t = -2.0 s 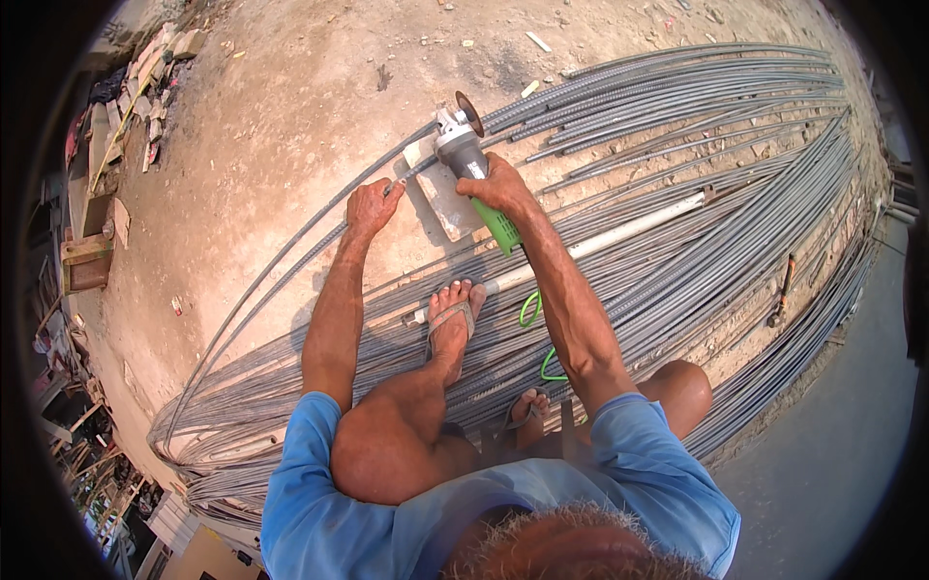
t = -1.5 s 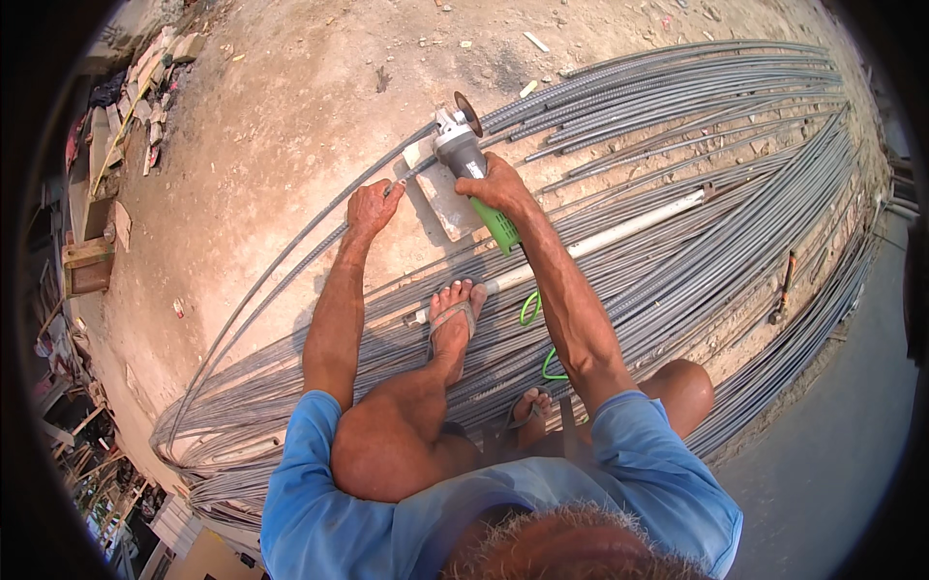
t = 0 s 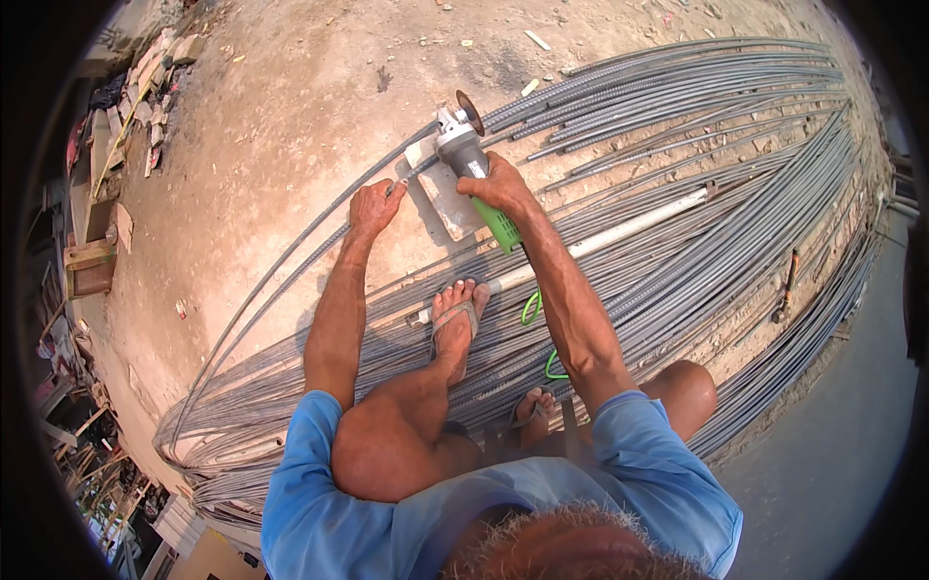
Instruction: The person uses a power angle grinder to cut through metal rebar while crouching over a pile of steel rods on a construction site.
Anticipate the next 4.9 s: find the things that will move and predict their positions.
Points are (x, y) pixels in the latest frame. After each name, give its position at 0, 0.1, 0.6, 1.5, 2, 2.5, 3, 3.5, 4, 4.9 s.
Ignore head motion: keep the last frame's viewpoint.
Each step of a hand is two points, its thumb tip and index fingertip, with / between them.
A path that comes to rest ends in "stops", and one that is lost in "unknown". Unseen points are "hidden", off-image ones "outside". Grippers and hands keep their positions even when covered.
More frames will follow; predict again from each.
green and grey angle grinder: (472, 170) (472, 170) (473, 172) (486, 173) (582, 176) (621, 203) (658, 227) (720, 248) (770, 351) (699, 380)
long curved steel rebar: (292, 278) (292, 278) (291, 277) (290, 280) (378, 210) stops
left hand: (406, 185)/(391, 195) (406, 185)/(391, 195) (405, 185)/(391, 193) (405, 184)/(390, 192) (533, 259)/(517, 235) (577, 275)/(560, 257) (608, 279)/(597, 261) (650, 320)/(650, 311) (585, 365)/(582, 355) (502, 251)/(491, 235)
right hand: (461, 189)/(478, 169) (461, 189)/(478, 169) (462, 191)/(479, 169) (475, 193)/(489, 170) (573, 162)/(567, 165) (609, 183)/(605, 185) (609, 206)/(620, 203) (693, 213)/(685, 213) (779, 322)/(778, 323) (691, 367)/(689, 384)

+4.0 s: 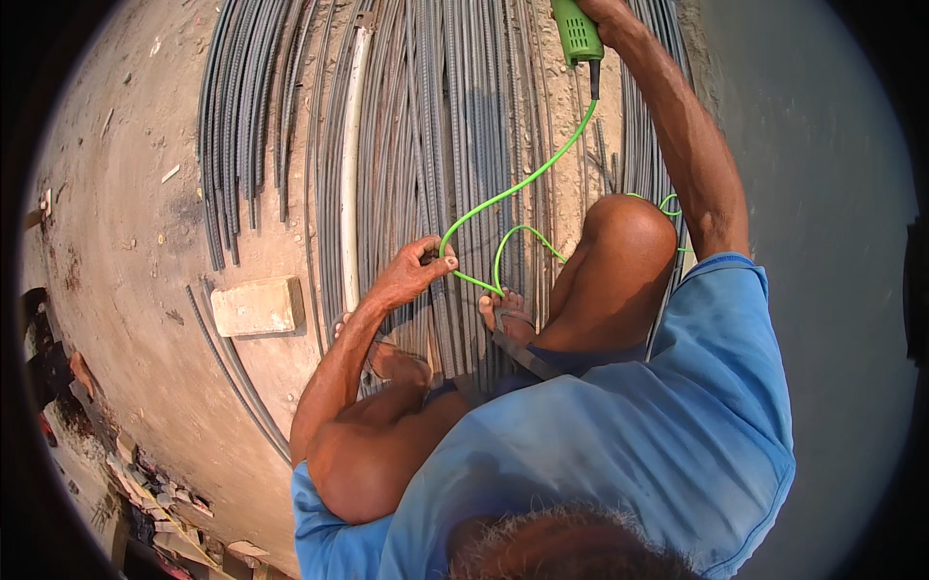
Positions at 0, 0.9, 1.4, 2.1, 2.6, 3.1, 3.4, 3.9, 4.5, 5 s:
green and grey angle grinder: (575, 20) (598, 110) (598, 114) (600, 117) stops
left hand: (460, 263)/(457, 254) (308, 301)/(303, 294) (329, 304)/(326, 297) (351, 315)/(350, 309) (344, 309)/(344, 303) (346, 315)/(346, 308) (337, 302)/(338, 293) (283, 406)/(286, 399) outside/(440, 578) outside
right hand: outside (586, 108)/(606, 118) (585, 113)/(603, 122) (590, 124)/(598, 139) (594, 120)/(609, 136) (599, 115)/(603, 130) (528, 121)/(538, 116) (442, 183)/(442, 162) (673, 233)/(663, 211) (368, 480)/(486, 199)

